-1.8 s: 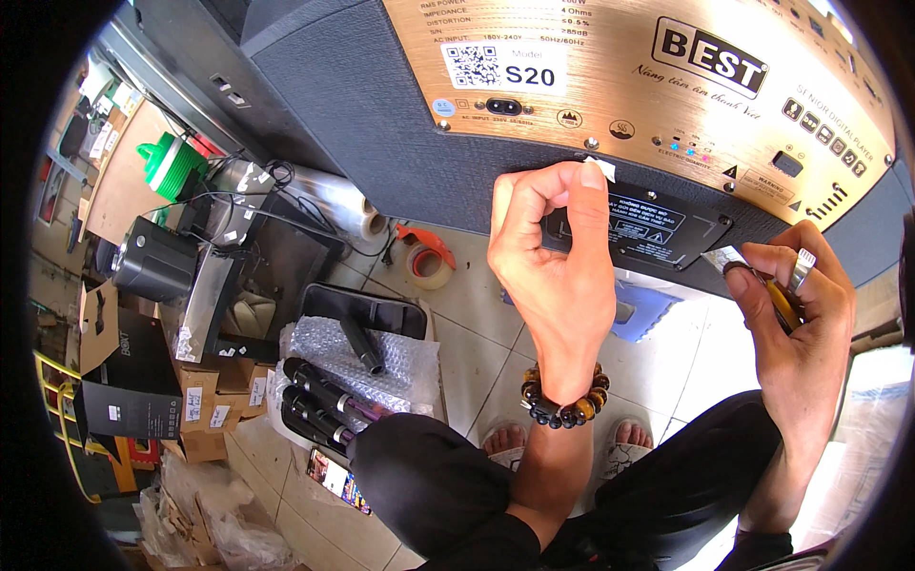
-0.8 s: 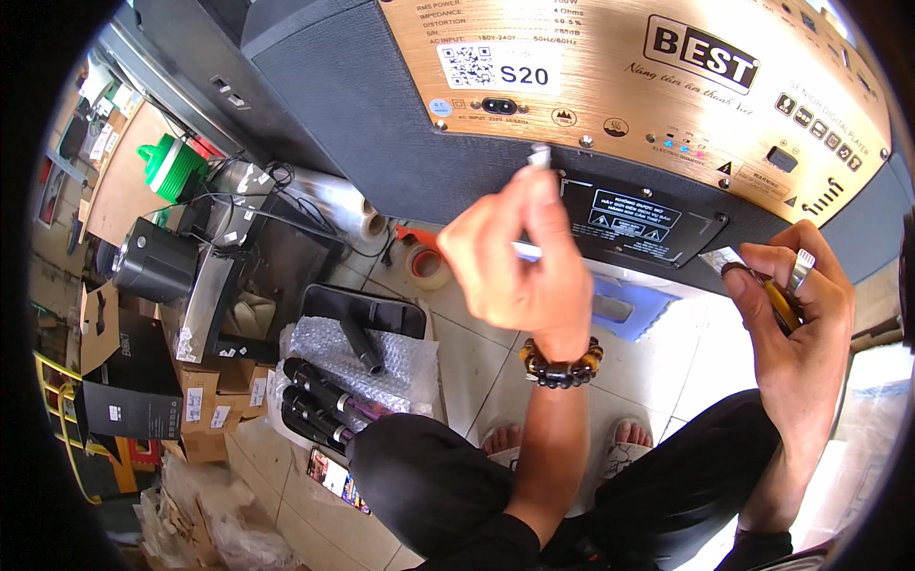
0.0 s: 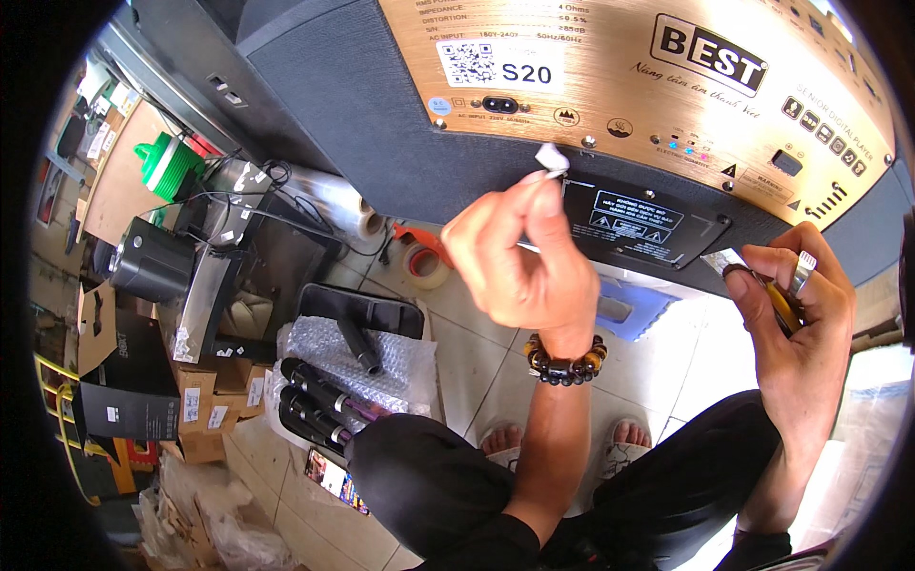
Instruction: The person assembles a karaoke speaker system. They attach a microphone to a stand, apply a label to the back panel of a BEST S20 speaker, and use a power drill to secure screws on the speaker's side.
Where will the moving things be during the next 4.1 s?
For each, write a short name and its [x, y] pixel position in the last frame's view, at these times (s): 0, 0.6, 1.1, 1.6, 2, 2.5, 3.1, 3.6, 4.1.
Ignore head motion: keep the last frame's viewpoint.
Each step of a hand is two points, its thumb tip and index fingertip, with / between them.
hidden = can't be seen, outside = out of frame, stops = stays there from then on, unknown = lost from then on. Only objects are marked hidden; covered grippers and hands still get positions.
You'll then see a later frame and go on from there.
small white sticker scrap: [552, 158] [594, 159] [562, 176] [590, 172] [595, 162] [589, 169] [548, 183] [606, 174] [596, 183]
yellow utility knife: [766, 291] [766, 294] [764, 302] [764, 307] [762, 308] [762, 314] [763, 313] [761, 318] [761, 323]
left hand: [554, 181]/[537, 176] [602, 178]/[597, 173] [560, 190]/[555, 214] [577, 187]/[560, 249] [609, 178]/[596, 240] [603, 179]/[586, 246] [562, 191]/[547, 276] [612, 189]/[599, 268] [597, 200]/[579, 278]
right hand: [737, 275]/[747, 270] [735, 279]/[745, 276] [734, 289]/[747, 284] [737, 294]/[747, 289] [733, 292]/[746, 289] [733, 298]/[746, 290] [736, 297]/[746, 292] [732, 304]/[742, 298] [732, 310]/[744, 304]

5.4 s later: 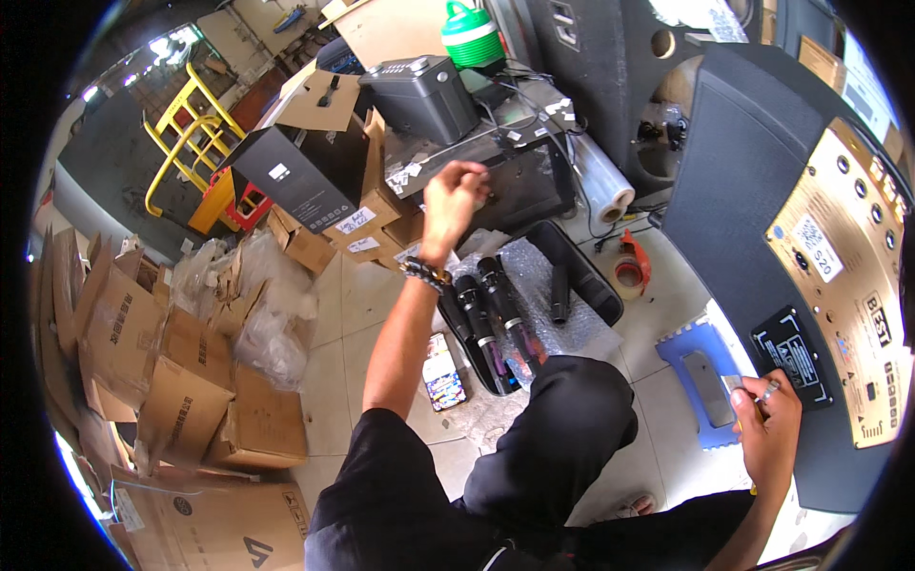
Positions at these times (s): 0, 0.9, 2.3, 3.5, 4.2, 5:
yellow utility knife: [746, 403] [741, 382] [627, 321] [506, 230] [388, 155] [397, 155]
left hand: [473, 172]/[477, 172] [413, 175]/[407, 166] [637, 316]/[656, 307] [505, 223]/[502, 217] [401, 152]/[402, 153] [396, 130]/[388, 135]
right hand: [739, 395]/[740, 389] [732, 371]/[737, 370] [647, 336]/[660, 304] [634, 373]/[647, 339] [639, 375]/[641, 357] [625, 374]/[625, 348]

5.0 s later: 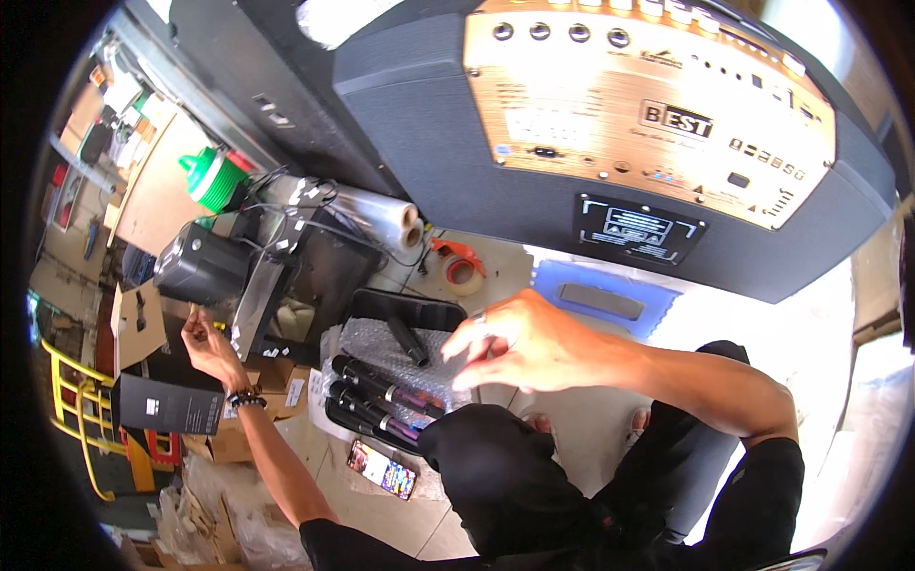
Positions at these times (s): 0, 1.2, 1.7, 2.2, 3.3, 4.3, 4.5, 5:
left hand: [198, 311]/[197, 319] [542, 260]/[523, 264] [567, 278]/[545, 263] [439, 369]/[449, 358] [399, 443]/[375, 435] [404, 436]/[377, 428] [403, 432]/[373, 427] [399, 430]/[374, 426]

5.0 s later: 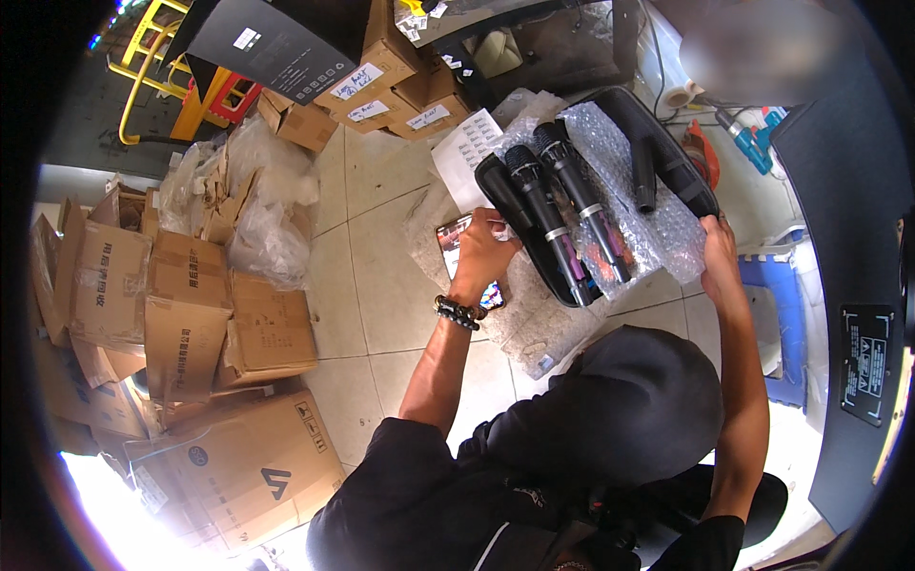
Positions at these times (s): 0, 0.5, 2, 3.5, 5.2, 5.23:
small white sheet of stickers: [502, 233] [479, 200] [612, 134] stops
black microphone case with bubble wrap: [596, 193] [594, 197] [591, 195] [806, 312] stops
black wireless microphone with purple band: [548, 220] [548, 220] [548, 220] [778, 393] [774, 377] [770, 376]
left hand: [521, 243]/[497, 216] [448, 213]/[442, 170] [497, 168]/[482, 163] [807, 52]/[796, 83] unknown
right hand: [704, 217]/[699, 210] [693, 231]/[687, 222] [693, 205]/[701, 223] [787, 492]/[777, 391] [761, 417]/[760, 389] [758, 416]/[757, 388]

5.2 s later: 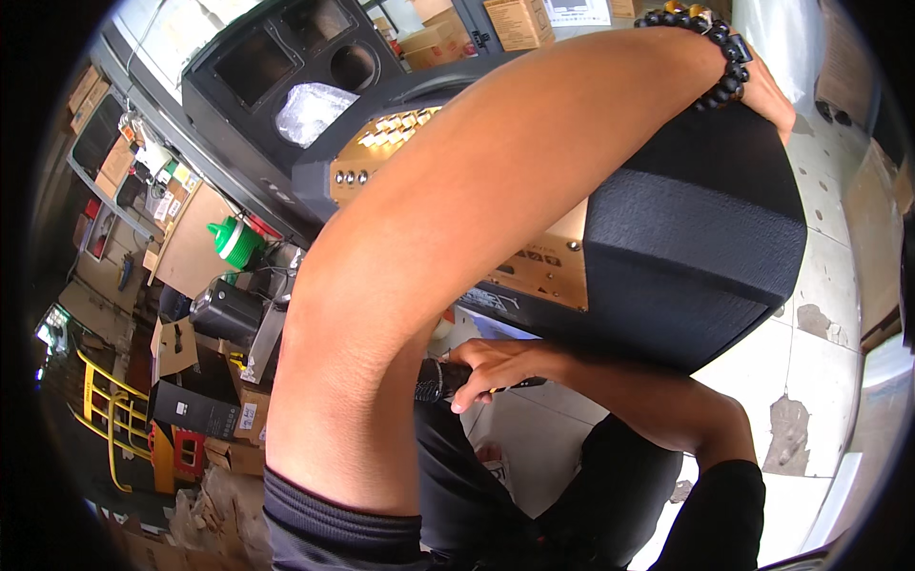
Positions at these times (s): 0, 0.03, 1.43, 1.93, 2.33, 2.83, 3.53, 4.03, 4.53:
black wireless microphone with purple band: [465, 380] [463, 382] [511, 471] [466, 385] [477, 389] [469, 392] [486, 441] [488, 431] [488, 429]
left hand: [770, 164]/[766, 150] [771, 170]/[767, 154] [567, 105]/[532, 117] [441, 169]/[428, 110] [374, 325]/[382, 288] [389, 460]/[339, 333] [322, 189]/[332, 175] [348, 103]/[376, 103] [350, 106]/[381, 102]
right hand: [457, 408]/[456, 397] [457, 410]/[456, 398] [448, 489]/[417, 459] [429, 413]/[416, 377] [447, 416]/[412, 387] [417, 438]/[382, 379] [444, 474]/[374, 468] [439, 465]/[368, 451] [437, 455]/[368, 441]

